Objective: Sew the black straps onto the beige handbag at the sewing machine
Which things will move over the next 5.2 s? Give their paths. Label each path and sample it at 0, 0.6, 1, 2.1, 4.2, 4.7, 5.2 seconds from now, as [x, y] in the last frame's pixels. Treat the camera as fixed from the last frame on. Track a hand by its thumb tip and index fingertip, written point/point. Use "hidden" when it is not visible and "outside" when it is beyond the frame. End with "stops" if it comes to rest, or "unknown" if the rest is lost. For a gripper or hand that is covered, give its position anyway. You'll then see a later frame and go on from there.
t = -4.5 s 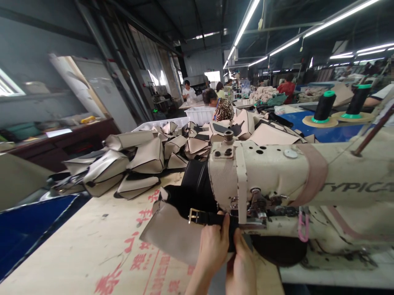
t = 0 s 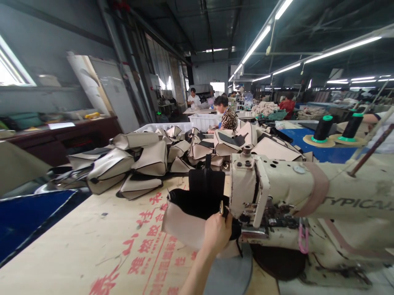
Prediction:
beige handbag with black straps: [198, 217] [192, 214] [169, 228] [128, 246] outside outside [233, 294]
left hand: [227, 215]/[228, 218] [210, 212]/[209, 216] [203, 222]/[194, 213] [164, 240]/[177, 222] outside outside/[232, 275] outside/[244, 292]

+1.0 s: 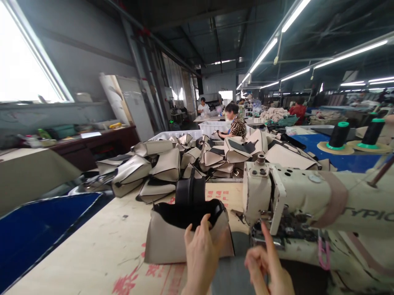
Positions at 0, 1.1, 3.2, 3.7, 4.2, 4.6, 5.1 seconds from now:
beige handbag with black straps: [188, 229] [153, 243] outside outside outside outside outside
left hand: [219, 226]/[210, 217] [183, 241]/[194, 224] outside outside/[250, 281] outside outside/[241, 284] outside/[250, 284]

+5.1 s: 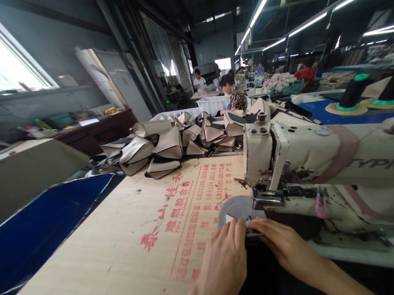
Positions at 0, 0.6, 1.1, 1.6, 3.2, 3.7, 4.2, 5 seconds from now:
beige handbag with black straps: [251, 258] [253, 252] [256, 243] [253, 243] hidden [209, 218] stops
left hand: [236, 243]/[247, 230] [247, 251]/[252, 233] [249, 229]/[252, 227] [240, 234]/[256, 228] unknown
right hand: [264, 240]/[248, 228] [267, 239]/[250, 229] [266, 238]/[263, 247] [262, 233]/[256, 228] unknown

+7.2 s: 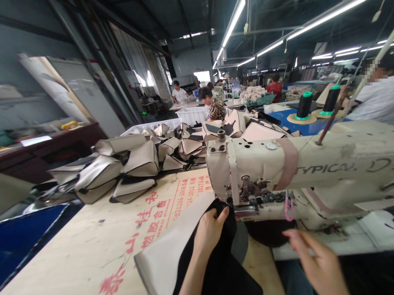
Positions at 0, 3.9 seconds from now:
beige handbag with black straps: [194, 254] [159, 267]
left hand: [227, 209]/[217, 224] [185, 284]/[182, 268]
right hand: [273, 239]/[268, 237] [223, 233]/[230, 206]

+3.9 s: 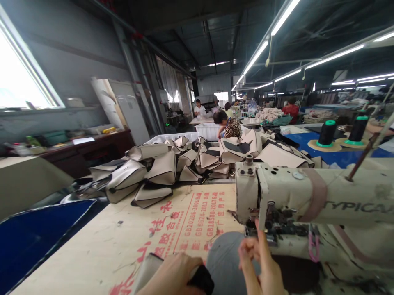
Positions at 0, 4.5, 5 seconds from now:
beige handbag with black straps: [179, 277] outside outside
left hand: outside/[199, 285] outside outside
right hand: [248, 254]/[254, 226] outside/[211, 291] outside/[245, 291]

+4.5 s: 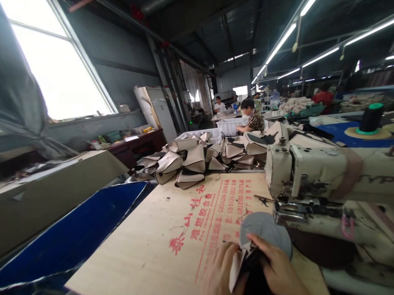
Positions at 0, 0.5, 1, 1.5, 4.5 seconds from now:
beige handbag with black straps: [247, 270] [276, 252] [276, 246] [271, 246] [236, 225]
left hand: [238, 274]/[239, 251] [270, 242]/[275, 242] [268, 234]/[278, 228] [263, 231]/[275, 234] [277, 205]/[265, 212]
right hand: [261, 257]/[246, 236] [285, 247]/[274, 239] [282, 241]/[287, 252] [280, 242]/[272, 229] unknown

